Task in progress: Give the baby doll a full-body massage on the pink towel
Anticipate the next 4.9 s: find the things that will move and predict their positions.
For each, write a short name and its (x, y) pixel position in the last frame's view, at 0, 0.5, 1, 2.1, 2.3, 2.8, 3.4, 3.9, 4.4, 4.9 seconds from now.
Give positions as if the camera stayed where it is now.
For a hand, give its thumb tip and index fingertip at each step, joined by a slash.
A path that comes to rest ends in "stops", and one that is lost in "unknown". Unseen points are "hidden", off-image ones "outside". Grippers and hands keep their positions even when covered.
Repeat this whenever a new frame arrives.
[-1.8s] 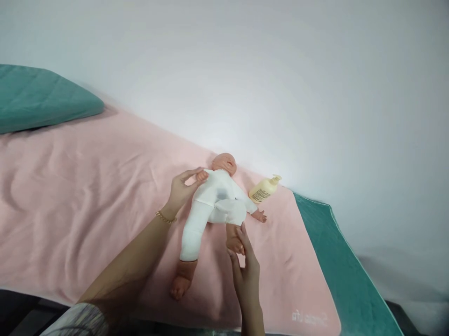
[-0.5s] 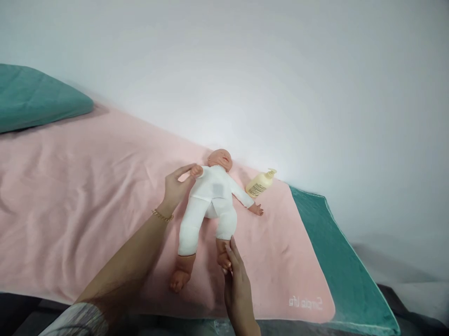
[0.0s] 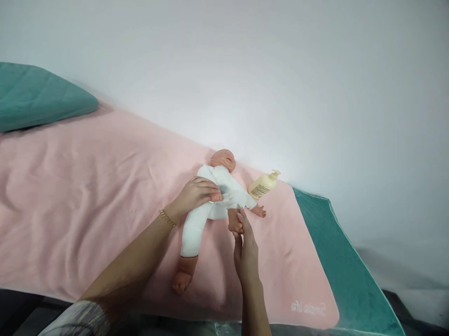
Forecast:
left hand: (215, 194)/(220, 192) (176, 161)/(176, 159) (161, 169)/(162, 165) (213, 191)/(218, 189) (213, 192)/(219, 191) (171, 164)/(170, 160) (168, 164)/(163, 161) (213, 187)/(217, 185) (213, 185)/(215, 181) (170, 164)/(167, 164)
right hand: (239, 231)/(239, 212) (229, 270)/(228, 249) (218, 290)/(214, 271) (236, 225)/(235, 209) (236, 227)/(235, 210) (226, 271)/(229, 251) (215, 280)/(217, 261) (231, 240)/(231, 222) (230, 234)/(230, 215) (215, 283)/(213, 262)

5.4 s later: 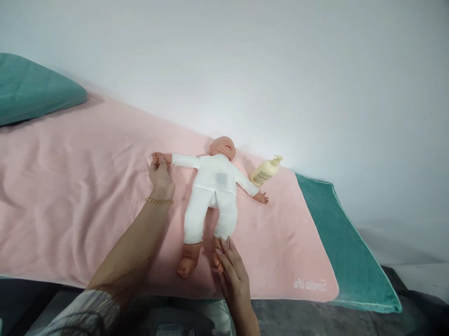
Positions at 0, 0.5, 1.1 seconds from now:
left hand: (161, 155)/(162, 155) (211, 173)/(211, 167) (210, 172)/(210, 165)
right hand: (220, 264)/(219, 248) (234, 225)/(234, 209) (233, 223)/(234, 206)

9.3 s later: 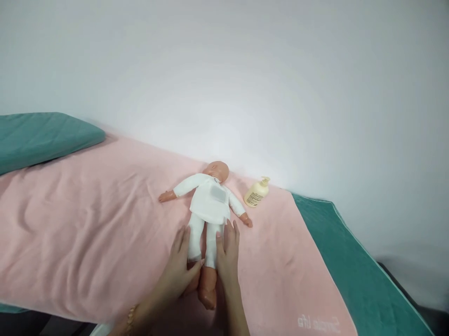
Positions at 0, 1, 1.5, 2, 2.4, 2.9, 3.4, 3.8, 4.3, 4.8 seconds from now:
right hand: (219, 233)/(226, 219) (220, 209)/(213, 215) (216, 207)/(211, 213) (219, 206)/(213, 210) (219, 205)/(213, 209) (219, 204)/(213, 206) (223, 184)/(218, 188) (217, 188)/(214, 194) (218, 188)/(213, 191) (217, 188)/(213, 188)

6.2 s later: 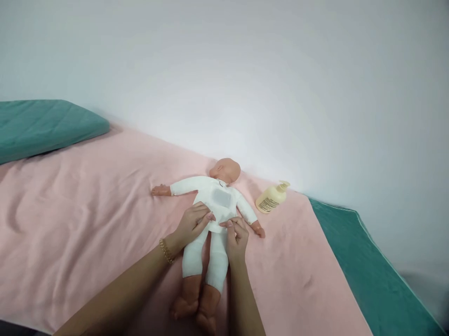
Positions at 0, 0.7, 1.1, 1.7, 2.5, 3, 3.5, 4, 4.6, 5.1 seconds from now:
left hand: (210, 211)/(213, 221) (211, 207)/(213, 219) (213, 207)/(212, 219) (210, 204)/(213, 213) (209, 202)/(215, 208) (206, 189)/(214, 198) (217, 185)/(221, 191) (215, 187)/(219, 192) (216, 186)/(217, 190) (218, 189)/(218, 185)
right hand: (230, 222)/(219, 224) (231, 218)/(220, 222) (228, 215)/(219, 221) (232, 215)/(222, 215) (230, 213)/(223, 211) (240, 200)/(230, 202) (231, 190)/(224, 194) (230, 191)/(224, 192) (227, 190)/(222, 191) (225, 190)/(222, 189)

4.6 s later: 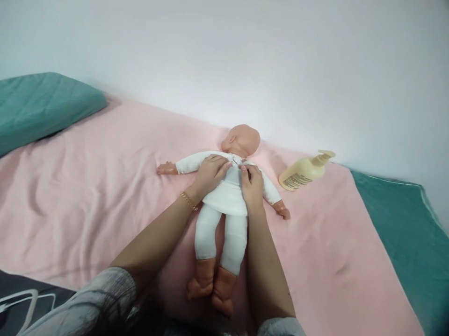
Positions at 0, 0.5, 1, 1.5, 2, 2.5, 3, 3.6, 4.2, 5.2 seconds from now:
left hand: (230, 161)/(232, 166) (233, 165)/(233, 161) (222, 163)/(227, 162) (227, 196)/(223, 207) (227, 193)/(222, 205) (225, 189)/(224, 200) (222, 187)/(226, 195) (224, 185)/(226, 195) (225, 184)/(227, 193) (224, 170)/(229, 174)
right hand: (244, 166)/(238, 168) (242, 166)/(238, 164) (252, 172)/(244, 168) (242, 205)/(232, 207) (241, 202)/(232, 205) (243, 196)/(232, 198) (253, 200)/(240, 196) (247, 197)/(235, 196) (243, 193)/(234, 192) (255, 179)/(247, 175)

